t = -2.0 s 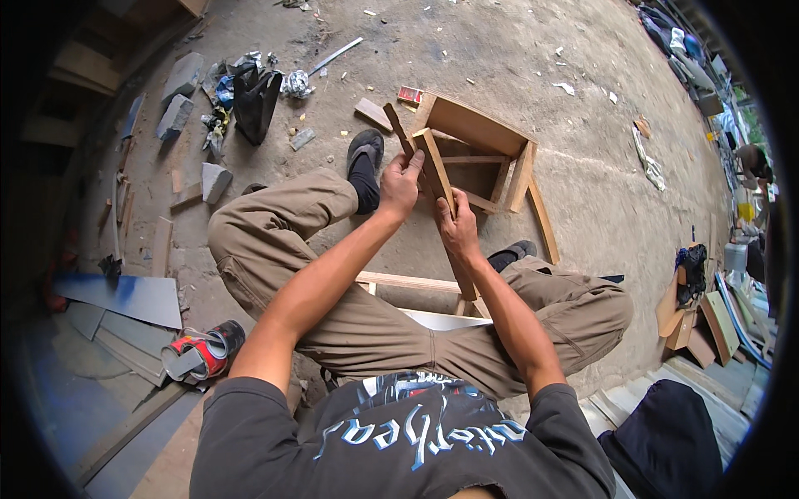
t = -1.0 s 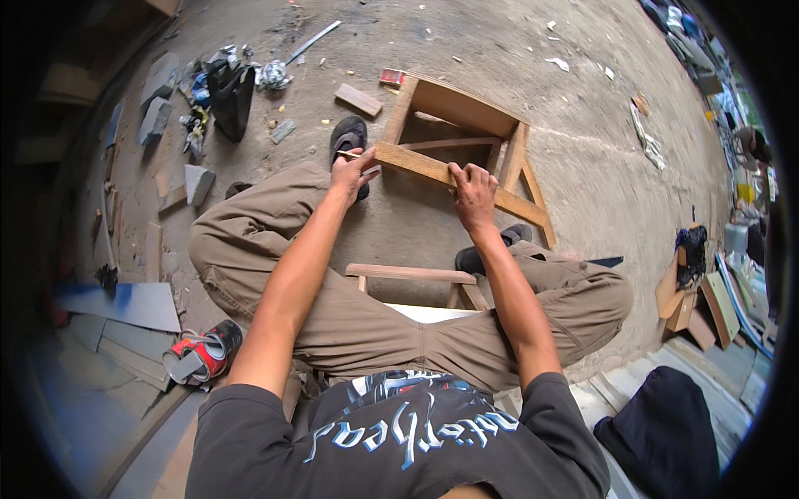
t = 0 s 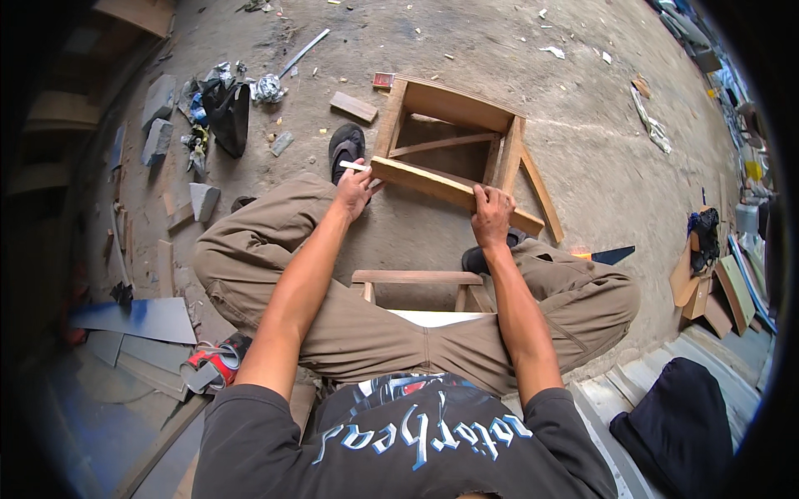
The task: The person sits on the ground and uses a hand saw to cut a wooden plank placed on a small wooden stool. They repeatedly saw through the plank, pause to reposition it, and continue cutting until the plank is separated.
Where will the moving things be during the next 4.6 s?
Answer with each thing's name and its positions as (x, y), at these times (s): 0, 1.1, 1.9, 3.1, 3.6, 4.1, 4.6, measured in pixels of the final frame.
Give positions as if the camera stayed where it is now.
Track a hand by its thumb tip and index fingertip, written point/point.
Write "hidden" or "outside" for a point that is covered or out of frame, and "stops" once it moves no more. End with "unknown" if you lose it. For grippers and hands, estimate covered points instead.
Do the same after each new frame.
wooden plank with splintered tip: (454, 193) (452, 189) (468, 165) (488, 172) (572, 228) (577, 197) (604, 194)
left hand: (369, 167)/(363, 158) (372, 174)/(372, 178) (359, 171)/(369, 172) (376, 146)/(373, 156) (449, 150)/(446, 134) (493, 208)/(498, 178) (494, 206)/(492, 192)
right hand: (482, 204)/(477, 187) (507, 221)/(511, 231) (516, 204)/(503, 200) (518, 201)/(513, 201) (608, 247)/(600, 250) (573, 233)/(564, 238) (532, 212)/(542, 208)

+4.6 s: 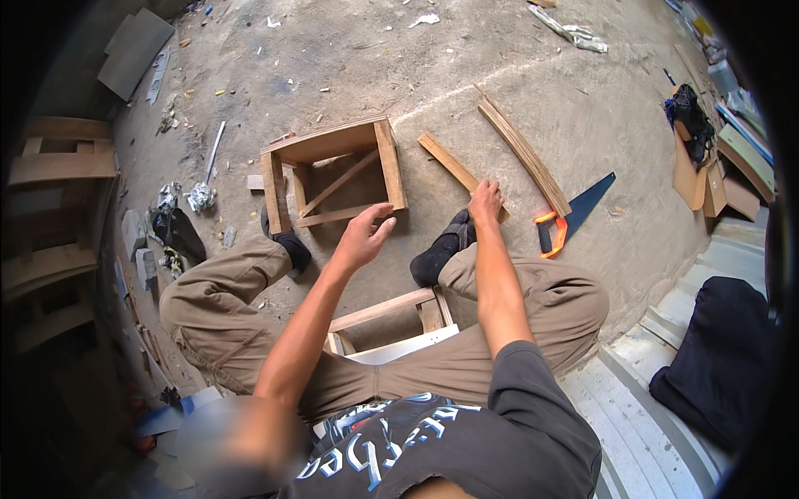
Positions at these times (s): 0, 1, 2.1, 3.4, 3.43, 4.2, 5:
small wooden stool: (335, 171) (335, 171) (335, 171) (344, 166) (343, 169) (336, 146) (336, 184)
hand saw with orange handle: (574, 215) (574, 214) (522, 182) (373, 101) (370, 102) (448, 115) (368, 119)
wooden plank: (461, 173) (476, 209) (424, 185) (344, 170) (342, 171) (397, 182) (354, 190)
left hand: (392, 222)/(391, 207) (449, 209)/(470, 220) (425, 230)/(392, 204) (305, 173)/(290, 169) (304, 174)/(289, 170) (309, 203)/(288, 184) (307, 246)/(301, 234)
right hand: (474, 194)/(484, 184) (531, 227)/(544, 225) (480, 168)/(510, 169) (361, 108)/(386, 105) (359, 109)/(383, 105) (429, 117)/(448, 115) (350, 113)/(377, 113)

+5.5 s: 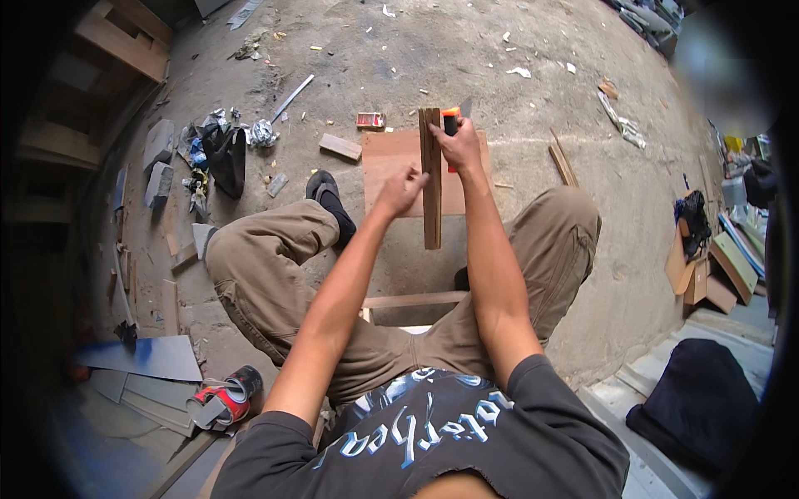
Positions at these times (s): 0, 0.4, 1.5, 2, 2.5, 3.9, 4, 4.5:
hand saw with orange handle: (454, 122) (462, 136) (467, 152) (469, 147) (468, 156) (502, 142) (510, 136) (504, 142)
wooden plank: (431, 178) (425, 176) (449, 167) (453, 167) (449, 168) (481, 148) (483, 151) (485, 160)
left hand: (421, 175)/(415, 174) (423, 162)/(416, 156) (452, 169)/(439, 146) (456, 171)/(448, 145) (453, 173)/(443, 146) (480, 182)/(476, 156) (483, 183)/(480, 157) (457, 157)/(449, 140)
right hand: (429, 125)/(452, 124) (455, 155)/(468, 153) (467, 183)/(473, 192) (471, 176)/(475, 181) (466, 186)/(472, 193) (491, 149)/(493, 157) (504, 150)/(503, 158) (503, 162)/(503, 166)

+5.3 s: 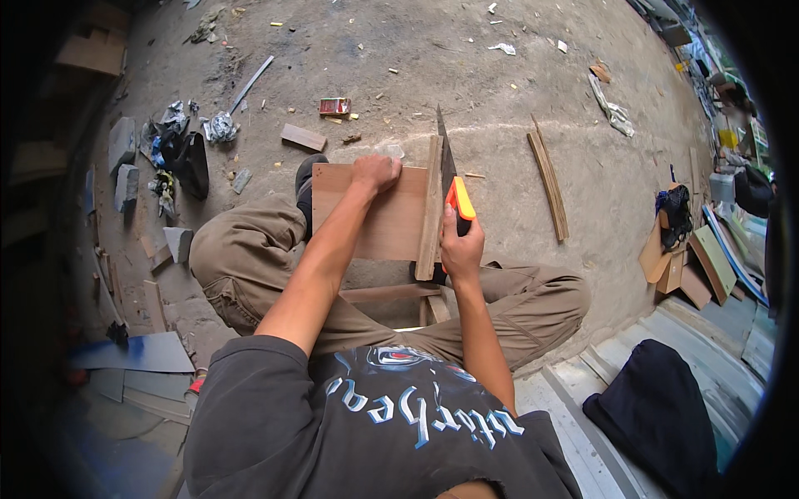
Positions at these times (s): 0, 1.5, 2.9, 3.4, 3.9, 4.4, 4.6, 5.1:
hand saw with orange handle: (453, 182) (448, 143) (449, 144) (449, 157) (449, 176) (456, 190) (456, 146) (428, 142)
wooden plank: (431, 207) (432, 186) (431, 188) (431, 188) (429, 188) (433, 189) (429, 188) (419, 186)
left hand: (397, 161)/(384, 170) (426, 196)/(417, 172) stops
right hand: (448, 211)/(447, 213) (439, 170)/(442, 173) (442, 166)/(443, 175) (441, 181)/(443, 183) (441, 194)/(442, 194) (449, 208)/(449, 208) (449, 171)/(448, 177) (416, 155)/(419, 159)

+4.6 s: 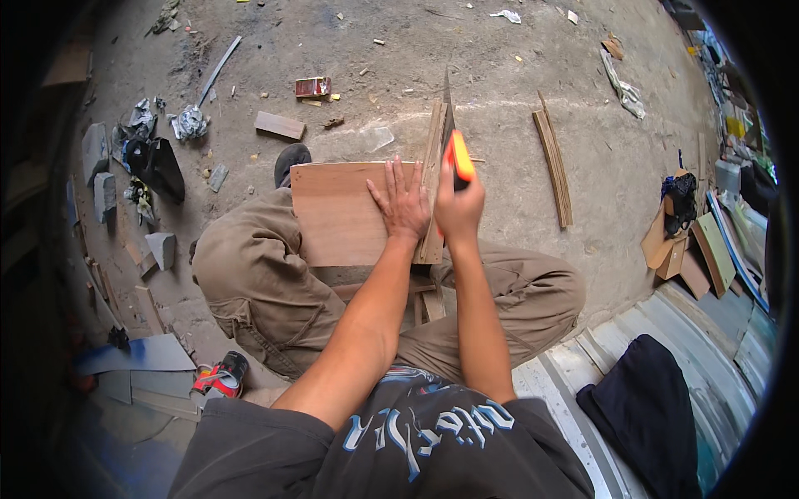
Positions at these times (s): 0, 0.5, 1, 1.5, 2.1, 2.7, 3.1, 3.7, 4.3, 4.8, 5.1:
hand saw with orange handle: (454, 140) (420, 135) (426, 143) (422, 129) (422, 114) (413, 148) (420, 177) (414, 195) (434, 146) (438, 174) (445, 119)
wooden plank: (422, 179) (410, 177) (416, 180) (403, 178) (403, 158) (404, 154) (408, 156) (409, 152) (417, 151) (415, 152) (423, 148)
right hand: (446, 171)/(444, 176) (406, 151)/(410, 154) (415, 165)/(419, 165) (410, 159)/(413, 162) (405, 137)/(409, 146) (400, 181)/(404, 182) (407, 212)/(410, 211) (400, 241)/(404, 232) (419, 180)/(422, 181) (426, 202)/(426, 202) (430, 151)/(431, 158)

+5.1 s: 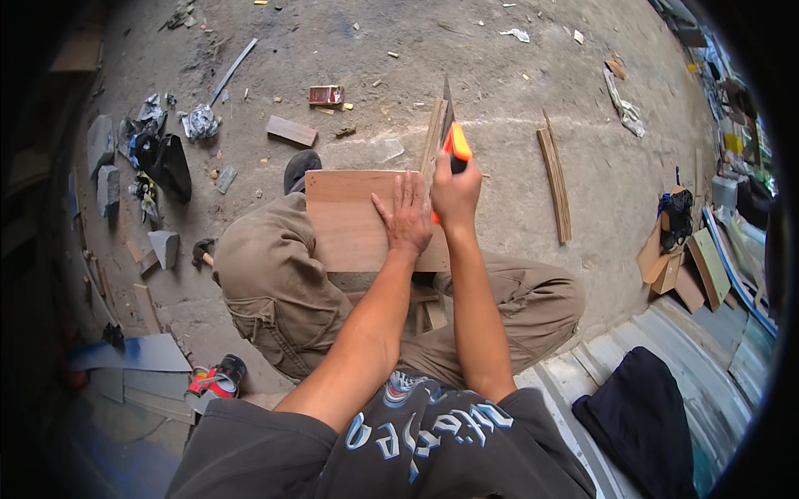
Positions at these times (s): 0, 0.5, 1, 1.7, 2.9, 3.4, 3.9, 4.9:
hand saw with orange handle: (454, 132) (451, 140) (450, 162) (423, 162) (408, 163) (418, 160) (459, 131) (608, 197)
wooden plank: (429, 160) (430, 159) (429, 164) (406, 155) (397, 147) (408, 149) (429, 153) (466, 195)
left hand: (425, 205)/(417, 174) (426, 205)/(417, 175) (427, 207)/(421, 176) (397, 189)/(374, 166) (388, 191)/(376, 167) (398, 190)/(390, 165) (405, 191)/(399, 168) (435, 238)/(408, 216)
right hand: (439, 163)/(440, 169) (434, 181)/(434, 187) (442, 184)/(439, 188) (405, 193)/(407, 196) (394, 199)/(394, 204) (404, 191)/(403, 198) (446, 145)/(444, 161) (579, 210)/(571, 228)

